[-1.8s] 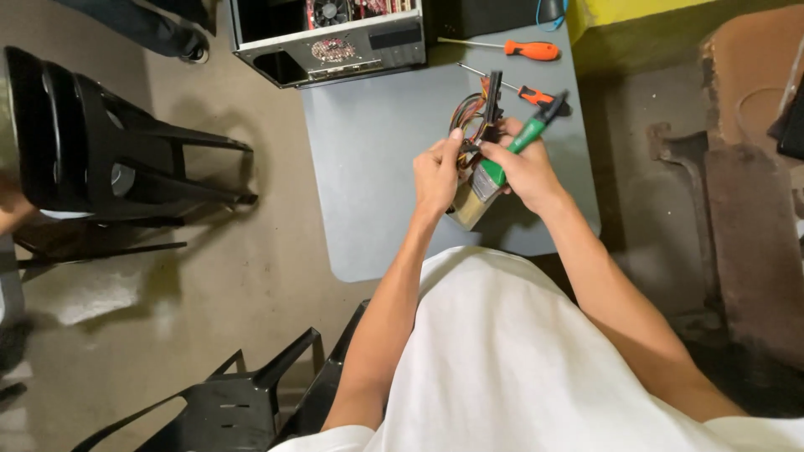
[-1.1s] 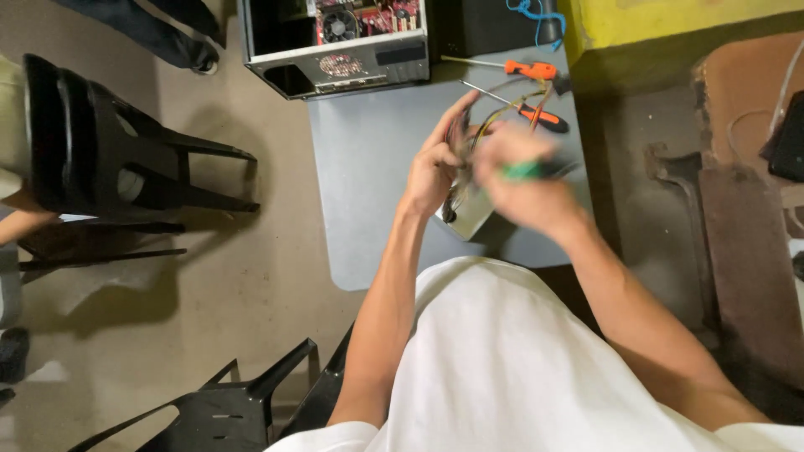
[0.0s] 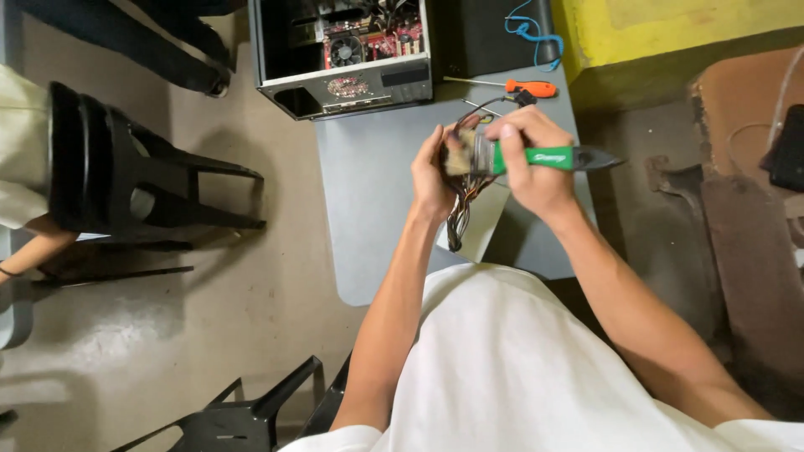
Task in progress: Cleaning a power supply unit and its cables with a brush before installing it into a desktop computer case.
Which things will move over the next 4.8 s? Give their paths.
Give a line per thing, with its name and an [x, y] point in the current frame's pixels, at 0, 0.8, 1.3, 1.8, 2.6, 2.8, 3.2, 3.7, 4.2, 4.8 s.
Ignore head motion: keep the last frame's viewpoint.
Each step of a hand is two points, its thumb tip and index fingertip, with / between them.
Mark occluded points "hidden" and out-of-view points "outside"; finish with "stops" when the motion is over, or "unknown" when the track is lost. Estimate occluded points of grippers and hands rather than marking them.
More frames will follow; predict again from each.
green-handled paintbrush: [528, 157] [516, 180] [539, 168] [560, 157] [527, 180] [546, 159] [571, 149] [545, 167] [543, 156] [636, 119]
multicolored power supply cable bundle: [465, 176] [460, 171] [468, 177] [468, 172] [467, 200] [477, 189] [487, 186] [474, 196] [464, 199] [464, 175]
left hand: [444, 124]/[472, 116] [440, 133]/[473, 118] [435, 138]/[470, 119] [439, 126]/[428, 87] [439, 110]/[474, 91] [443, 104]/[477, 88] [454, 104]/[488, 106] [453, 102]/[476, 78] [437, 98]/[468, 72] [446, 110]/[470, 73]
right hand: [504, 123]/[492, 143] [473, 169]/[477, 185] [516, 138]/[501, 156] [518, 145]/[516, 171] [475, 147]/[474, 164] [517, 125]/[508, 139] [550, 110]/[533, 119] [496, 137]/[485, 148] [487, 131]/[480, 150] [586, 100]/[570, 121]

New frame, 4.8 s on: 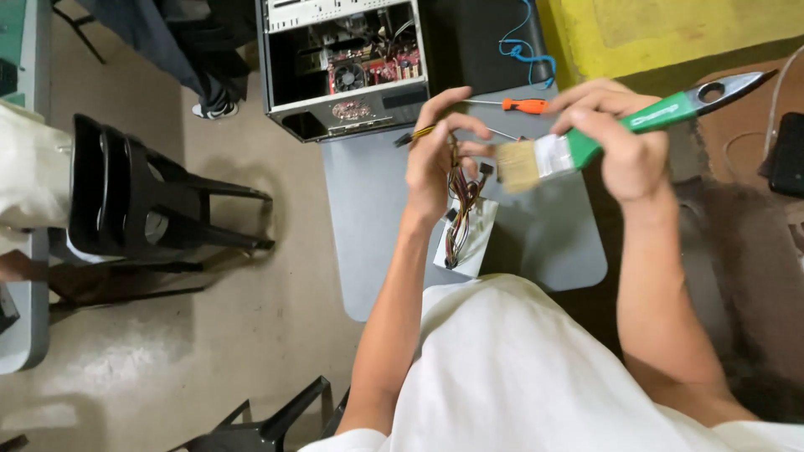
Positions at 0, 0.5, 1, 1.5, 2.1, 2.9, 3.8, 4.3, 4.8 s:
green-handled paintbrush: [622, 128] [536, 171] [476, 233] [522, 187] [563, 185] [565, 214] [534, 180] [563, 175] [539, 186]
multicolored power supply cable bundle: [462, 186] [461, 177] [445, 175] [430, 191] [440, 187] [445, 171] [444, 166] [438, 205] [436, 188]
left hand: [443, 125]/[465, 92] [409, 112]/[420, 99] [457, 177]/[464, 166] [426, 183]/[467, 158] [413, 148]/[435, 158] [444, 141]/[489, 132] [430, 142]/[466, 122] [386, 148]/[420, 142] [451, 233]/[456, 222]
right hand: [573, 112]/[560, 132] [510, 171]/[514, 155] [457, 233]/[453, 205] [493, 163]/[477, 189] [528, 169]/[533, 156] [532, 188]/[505, 180] [505, 178]/[492, 171] [537, 163]/[523, 165] [519, 174]/[510, 172]

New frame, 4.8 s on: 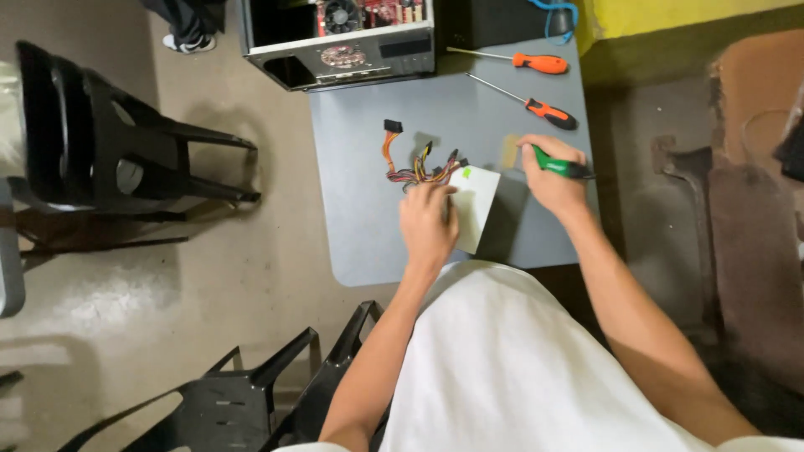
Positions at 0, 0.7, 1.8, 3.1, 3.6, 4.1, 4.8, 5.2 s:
green-handled paintbrush: [548, 161] [520, 182] [555, 171] [605, 177] [595, 172] [584, 177] [562, 227] [588, 216]
grey power supply unit: [469, 208] [472, 211] [473, 197] [538, 183] [550, 188] [545, 189] [511, 187] [508, 188]
left hand: [449, 206]/[455, 195] [479, 204]/[468, 186] [464, 233]/[478, 160] [511, 191]/[470, 137] [514, 185]/[489, 153] [535, 173]/[505, 144] [510, 158]/[477, 147] [506, 158]/[474, 144]
right hand: [527, 147]/[517, 144] [502, 175]/[493, 172] [530, 173]/[522, 166] [586, 168]/[591, 157] [587, 158]/[578, 152] [580, 160]/[561, 158] [554, 220]/[545, 210] [575, 211]/[569, 203]

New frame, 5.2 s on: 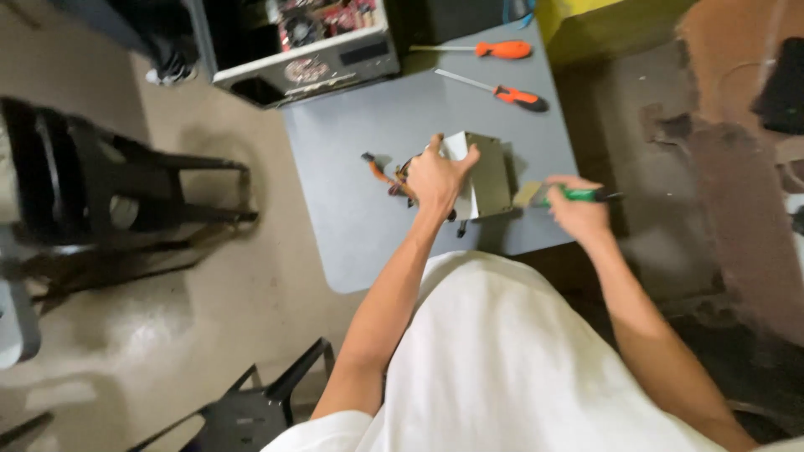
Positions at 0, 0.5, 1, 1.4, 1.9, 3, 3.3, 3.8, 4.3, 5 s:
green-handled paintbrush: [565, 195] [543, 163] [524, 198] [488, 179] [490, 211] [505, 174] [495, 153] [452, 148] [419, 160] [464, 148]
grey power supply unit: [475, 177] [460, 183] [440, 189] [446, 159] [449, 188] [419, 196] [425, 191] [425, 196] [423, 205] [429, 196]
left hand: [474, 147]/[443, 138] [457, 154]/[427, 144] [402, 167]/[411, 176] [446, 174]/[447, 170] [439, 180]/[424, 144] [418, 185]/[406, 160] [422, 180]/[409, 162] [418, 176]/[408, 160] [406, 174]/[404, 165] [413, 174]/[410, 162]
right hand: [552, 191]/[545, 183] [527, 169]/[523, 155] [496, 179]/[492, 176] [460, 187]/[484, 183] [466, 217]/[480, 205] [479, 163]/[474, 179] [468, 138]/[463, 161] [430, 143]/[436, 151] [396, 157]/[411, 166] [446, 136]/[454, 151]

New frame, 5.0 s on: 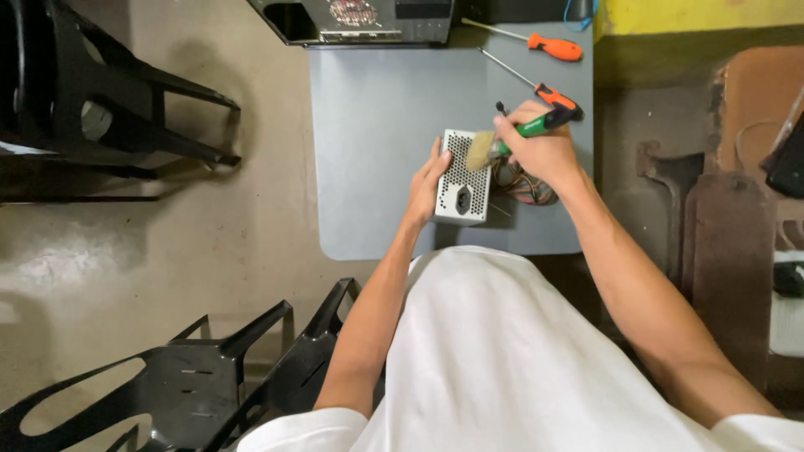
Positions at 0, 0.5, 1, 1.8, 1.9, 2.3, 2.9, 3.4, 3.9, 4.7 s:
green-handled paintbrush: [515, 136] [525, 140] [531, 129] [585, 157] [572, 171] [552, 207] [551, 197] [524, 210] [619, 203] [664, 164]
grey power supply unit: [465, 177] [459, 179] [464, 177] [460, 182] [450, 183] [458, 184] [433, 183] stops
multicolored power supply cable bundle: [525, 183] [525, 183] [525, 183] [525, 183] [525, 183] [525, 183] [525, 183] [525, 183] [521, 157] [521, 170]
left hand: [452, 151]/[444, 138] [449, 155]/[439, 142] [453, 149]/[444, 136] [457, 155]/[455, 147] [430, 159]/[434, 149] [474, 166]/[421, 138] [404, 177]/[387, 156] [439, 135]/[437, 135] [506, 102]/[496, 68] [508, 103]/[514, 84]
right hand: [501, 119]/[503, 137] [491, 132]/[501, 148] [503, 124]/[508, 142] [558, 162]/[560, 146] [565, 186]/[555, 141] [524, 210]/[527, 198] [542, 199]/[525, 179] [530, 209]/[505, 185] [569, 190]/[580, 155] [565, 129]/[566, 146]

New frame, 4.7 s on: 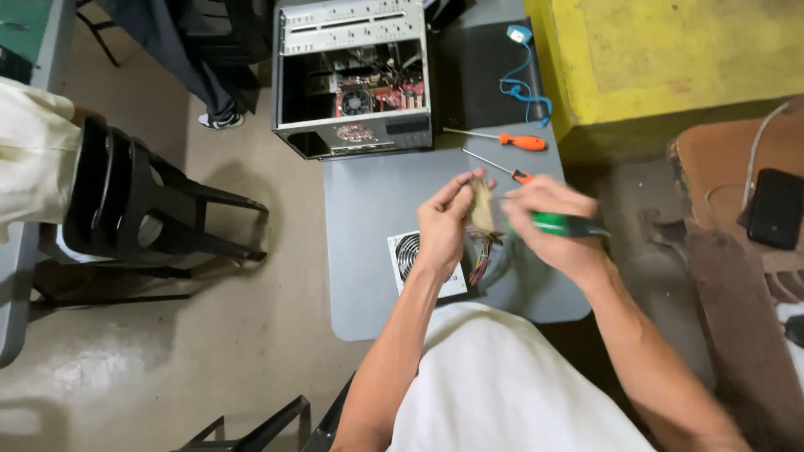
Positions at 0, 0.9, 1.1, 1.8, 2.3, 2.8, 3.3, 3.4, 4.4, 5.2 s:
green-handled paintbrush: [540, 221] [548, 255] [540, 258] [541, 243] stops
grey power supply unit: [425, 265] [425, 265] [425, 265] [425, 261] [434, 272] [475, 250] [552, 301] [548, 297] [486, 255] [407, 247]
multicolored power supply cable bundle: [485, 239] [493, 217] [492, 220] [470, 218] [458, 217] [506, 199] [601, 254] [596, 249] [539, 172] [551, 183]
open desktop computer case: [353, 75] [353, 75] [353, 75] [353, 75] [353, 75] [353, 75] [345, 90] [343, 102] [383, 238] [386, 235]
left hand: [471, 187]/[474, 172] [448, 181]/[445, 173] [433, 198]/[431, 194] [419, 232]/[398, 236] [425, 247]/[409, 245] [408, 139]/[370, 103] [371, 146]/[360, 146] [378, 174]/[362, 168] [444, 320]/[433, 308] [380, 244]/[402, 265]
right hand: [507, 203]/[512, 216] [533, 234]/[543, 261] [524, 235]/[540, 258] [470, 219]/[490, 185] [431, 265]/[452, 206] [501, 239]/[510, 196] [575, 290]/[598, 256] [571, 286]/[594, 247] [517, 235]/[537, 158] [545, 153]/[572, 155]

